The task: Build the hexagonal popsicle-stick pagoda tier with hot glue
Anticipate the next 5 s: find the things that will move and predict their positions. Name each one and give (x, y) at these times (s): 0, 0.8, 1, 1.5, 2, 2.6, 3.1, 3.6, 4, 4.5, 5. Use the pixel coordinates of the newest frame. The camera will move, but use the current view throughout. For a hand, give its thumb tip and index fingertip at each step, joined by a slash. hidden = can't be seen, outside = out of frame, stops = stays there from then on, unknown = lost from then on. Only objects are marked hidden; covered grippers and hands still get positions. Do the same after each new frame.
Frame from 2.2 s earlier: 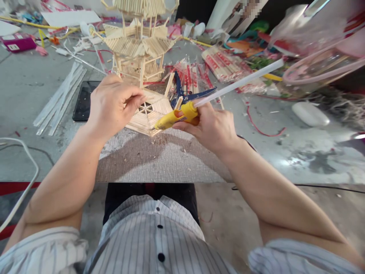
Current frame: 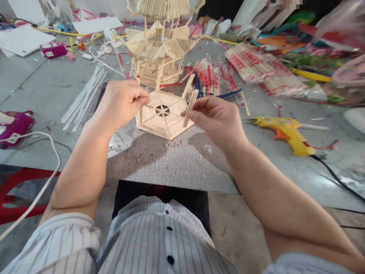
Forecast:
short wooden stick post: (190, 108) (180, 121) (180, 122) (180, 121) (178, 122) (179, 121) (177, 123) stops
left hand: (151, 98)/(149, 105) (145, 100)/(148, 99) stops
right hand: (184, 115)/(186, 112) (177, 125)/(179, 123) (177, 126)/(179, 124) (175, 125)/(180, 124) (174, 126)/(180, 126) (175, 125)/(178, 124) (175, 128)/(178, 126) (175, 128)/(178, 128) stops

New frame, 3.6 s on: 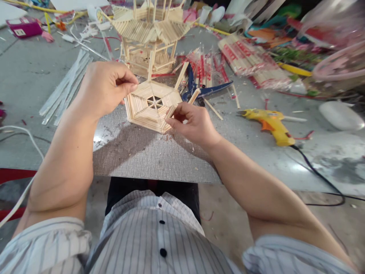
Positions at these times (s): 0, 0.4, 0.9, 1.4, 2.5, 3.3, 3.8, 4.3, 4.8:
left hand: (137, 86)/(137, 87) (135, 87)/(136, 87) (135, 87)/(137, 87) (134, 90)/(137, 89) (135, 91)/(132, 94) stops

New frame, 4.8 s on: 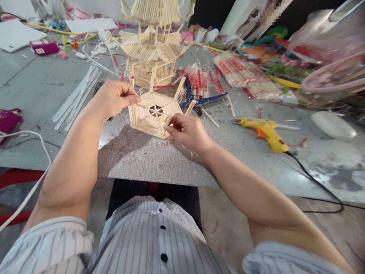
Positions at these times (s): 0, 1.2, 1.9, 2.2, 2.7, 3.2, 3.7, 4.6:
right hand: (165, 129)/(169, 129) (163, 129)/(166, 118) (169, 121)/(168, 114) (168, 122)/(168, 116) (168, 123)/(169, 117) (169, 123)/(169, 117) (168, 122)/(171, 118) (165, 123)/(170, 118)

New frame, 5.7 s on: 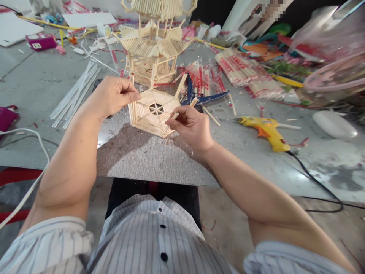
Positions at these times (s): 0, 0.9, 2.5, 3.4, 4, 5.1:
hexagonal wooden stick pagoda tier: (156, 110) (156, 110) (156, 110) (156, 110) (156, 108) (182, 106)
short wooden stick post: (169, 124) (170, 124) (170, 125) (169, 125) (169, 119) (188, 98)
left hand: (140, 97)/(136, 101) (140, 98)/(137, 101) (141, 86)/(138, 100) unknown
right hand: (166, 122)/(170, 118) (166, 122)/(170, 119) (169, 122)/(171, 111) (197, 106)/(197, 97) (183, 115)/(183, 113) (203, 96)/(196, 101)

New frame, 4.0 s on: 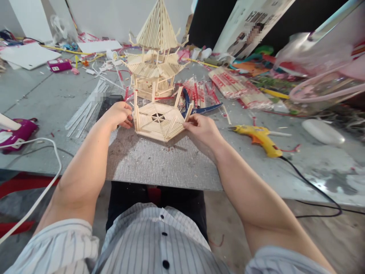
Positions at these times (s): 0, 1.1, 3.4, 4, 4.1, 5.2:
hexagonal wooden stick pagoda tier: (159, 119) (181, 117) (173, 121) stops
short wooden stick post: (171, 129) (187, 110) (191, 132) stops
left hand: (132, 116)/(134, 112) (156, 112)/(159, 109) (162, 131)/(161, 127) (161, 123)/(162, 122) (161, 123)/(162, 123) (163, 126)/(163, 121)
right hand: (183, 124)/(183, 123) (200, 108)/(194, 113) (196, 112)/(192, 107) (188, 124)/(188, 129) (189, 124)/(189, 128) (185, 126)/(188, 118)

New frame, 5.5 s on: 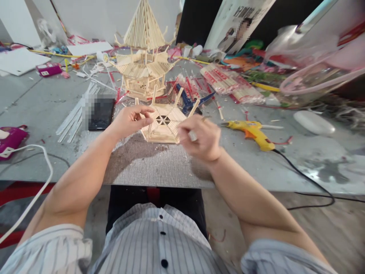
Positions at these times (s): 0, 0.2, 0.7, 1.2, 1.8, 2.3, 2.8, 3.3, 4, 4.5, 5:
hexagonal wooden stick pagoda tier: (163, 121) (163, 120) (161, 123) (155, 121) (154, 123) (156, 126) stops
short wooden stick post: (183, 130) (185, 128) (184, 129) (183, 115) (184, 118) stops
left hand: (153, 121)/(154, 113) (149, 114)/(150, 112) (140, 116)/(137, 117) (144, 118)/(136, 130) (133, 105)/(129, 97) (137, 110)/(134, 119) (140, 111)/(134, 119) (141, 110)/(135, 120) (140, 112)/(135, 119) (148, 92)/(146, 89) (148, 92)/(152, 94)
right hand: (177, 130)/(173, 132) (157, 141)/(151, 136) (150, 146)/(152, 144) (163, 139)/(160, 139) (172, 141)/(165, 142) (166, 96)/(166, 89) (168, 92)/(169, 93) (167, 92)/(168, 94) stops

